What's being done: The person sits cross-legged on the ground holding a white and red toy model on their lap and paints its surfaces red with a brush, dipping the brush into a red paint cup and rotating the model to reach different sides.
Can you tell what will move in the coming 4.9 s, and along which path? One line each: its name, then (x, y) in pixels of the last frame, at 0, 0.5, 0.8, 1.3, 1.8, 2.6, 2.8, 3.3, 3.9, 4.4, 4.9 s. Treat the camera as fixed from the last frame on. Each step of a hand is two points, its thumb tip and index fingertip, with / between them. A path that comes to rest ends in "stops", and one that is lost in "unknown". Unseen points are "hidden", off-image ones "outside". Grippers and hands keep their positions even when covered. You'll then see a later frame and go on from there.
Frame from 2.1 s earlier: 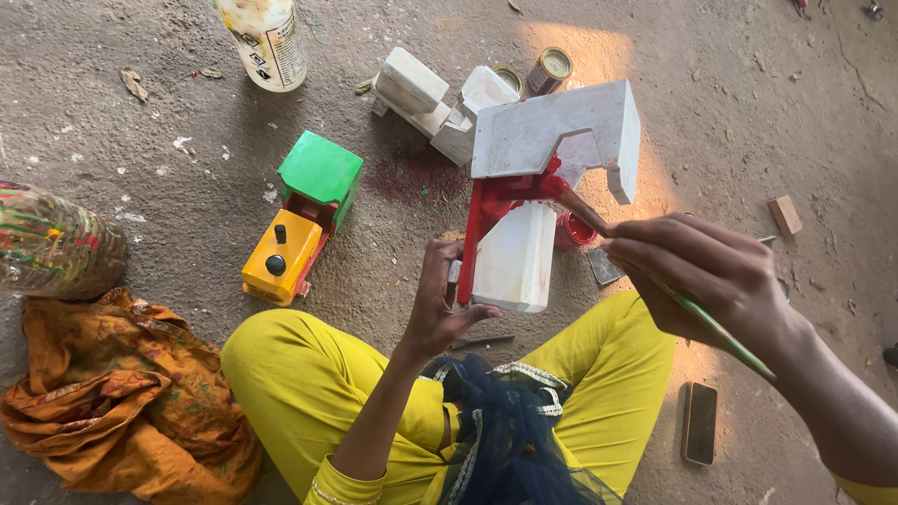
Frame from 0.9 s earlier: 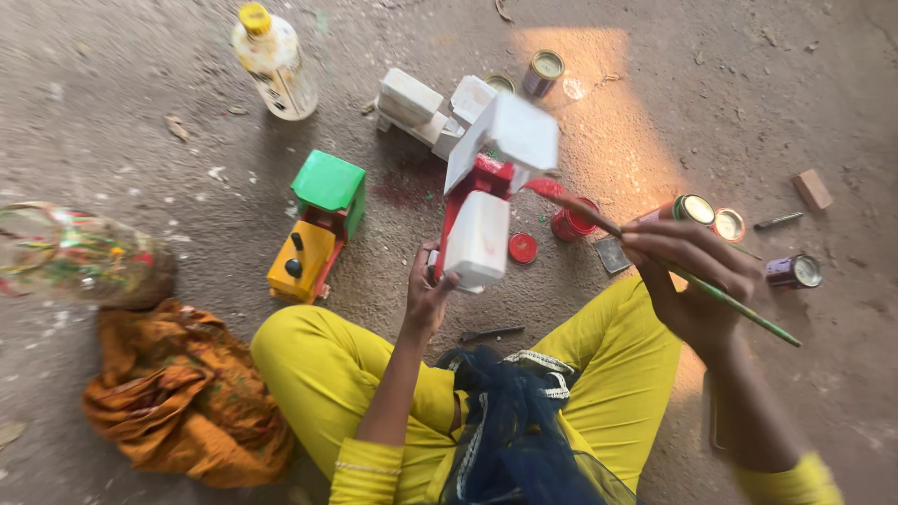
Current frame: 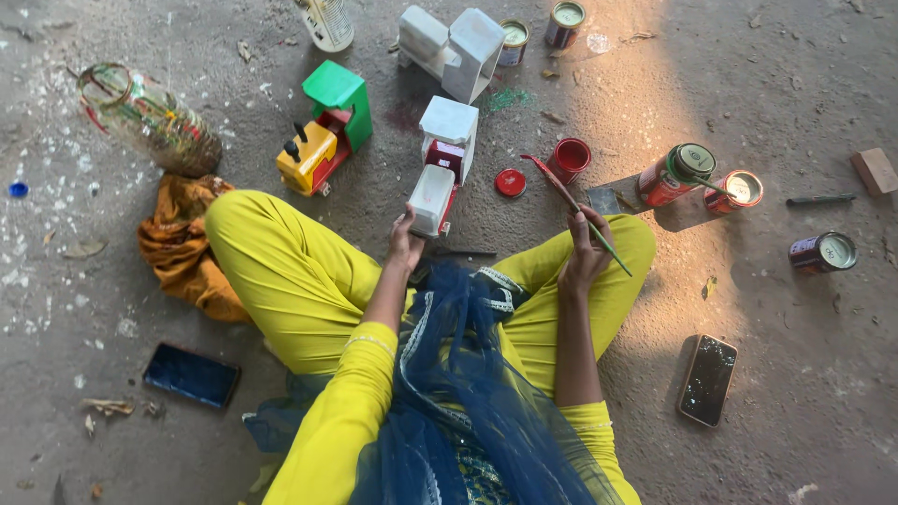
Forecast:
white and red toy tractor: (442, 164) (444, 162) (441, 159) (435, 143) (436, 104) (446, 84) (461, 83) (456, 81) (457, 84) (459, 83) (460, 74)
green-handled paintbrush: (578, 212) (570, 217) (552, 206) (571, 184) (577, 184) (589, 196) (590, 192) (595, 190) (621, 184) (643, 180) (563, 173)
left hand: (414, 182)/(426, 174) (423, 178)/(393, 199) (424, 181)/(395, 198) (412, 177)/(405, 183) (401, 167)/(404, 161) (406, 162)/(401, 150) (417, 164)/(408, 153) (411, 163)/(406, 154) (414, 163)/(401, 159) (426, 159)/(393, 147) (441, 167)/(363, 133)
right hand: (583, 202)/(587, 193) (568, 200)/(574, 204) (547, 199)/(552, 185) (569, 179)/(574, 162) (573, 177)/(582, 162) (587, 180)/(595, 170) (586, 178)/(594, 163) (595, 176)/(601, 163) (637, 190)/(630, 175) (662, 215)/(659, 191) (576, 182)/(576, 167)

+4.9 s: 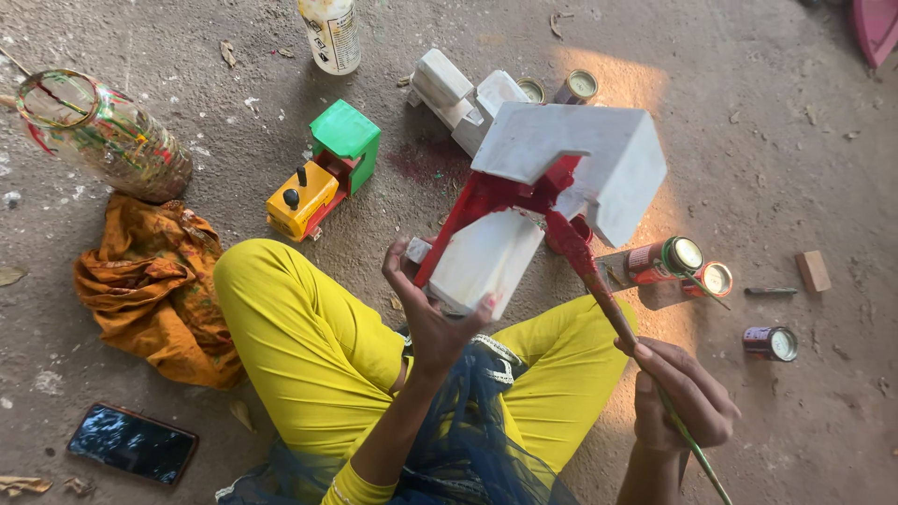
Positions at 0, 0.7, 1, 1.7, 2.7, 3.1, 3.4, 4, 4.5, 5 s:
white and red toy tractor: (522, 203) (518, 204) (522, 205) (525, 212) (523, 211) (514, 213) (513, 210) (514, 207) (514, 206) (487, 195)
green-handled paintbrush: (630, 344) (613, 334) (617, 335) (618, 347) (610, 356) (596, 353) (592, 343) (581, 342) (582, 348) (585, 373)
left hand: (491, 297)/(405, 241) (499, 319)/(396, 252) (503, 322)/(398, 256) (502, 329)/(397, 263) (481, 314)/(396, 255) (458, 309)/(394, 247) (451, 306)/(401, 252) (448, 300)/(407, 252) (452, 302)/(409, 255) (418, 282)/(427, 254)
right hand: (644, 358)/(645, 342) (619, 333)/(617, 317) (629, 344)/(627, 326) (635, 351)/(624, 335) (619, 349)/(609, 331) (599, 336)/(590, 316) (594, 328)/(588, 307) (583, 326)/(574, 306) (583, 331)/(573, 314) (603, 387)/(590, 372)

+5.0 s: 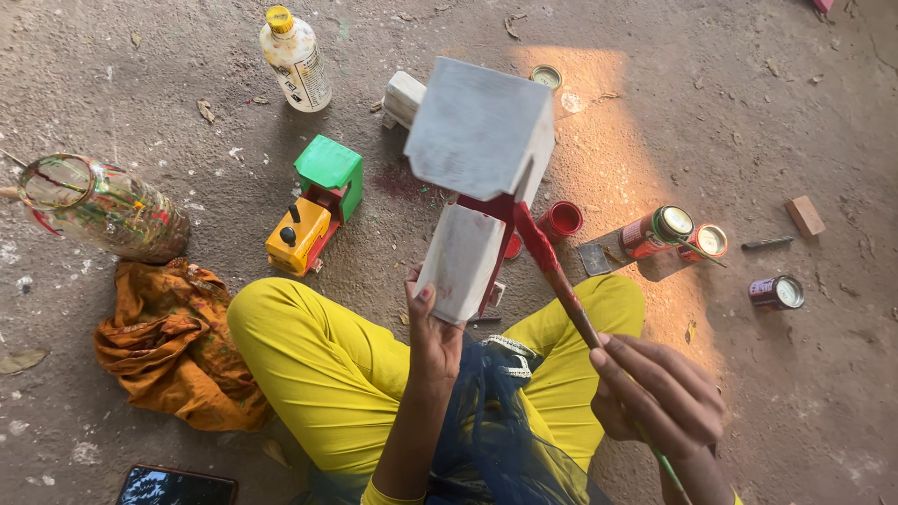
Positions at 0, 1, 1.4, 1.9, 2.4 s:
white and red toy tractor: (476, 196) (512, 226) (526, 255) (426, 222) (421, 221)
green-handled paintbrush: (596, 345) (610, 360) (639, 285) (638, 364) (621, 370)
left hand: (425, 290)/(429, 263) (465, 334)/(391, 272) (463, 371)/(373, 288) (362, 326)/(402, 277) (351, 322)/(401, 282)
right hand: (616, 356)/(601, 343) (638, 404)/(636, 378) (700, 391)/(687, 368) (667, 406)/(653, 392) (655, 413)/(649, 375)

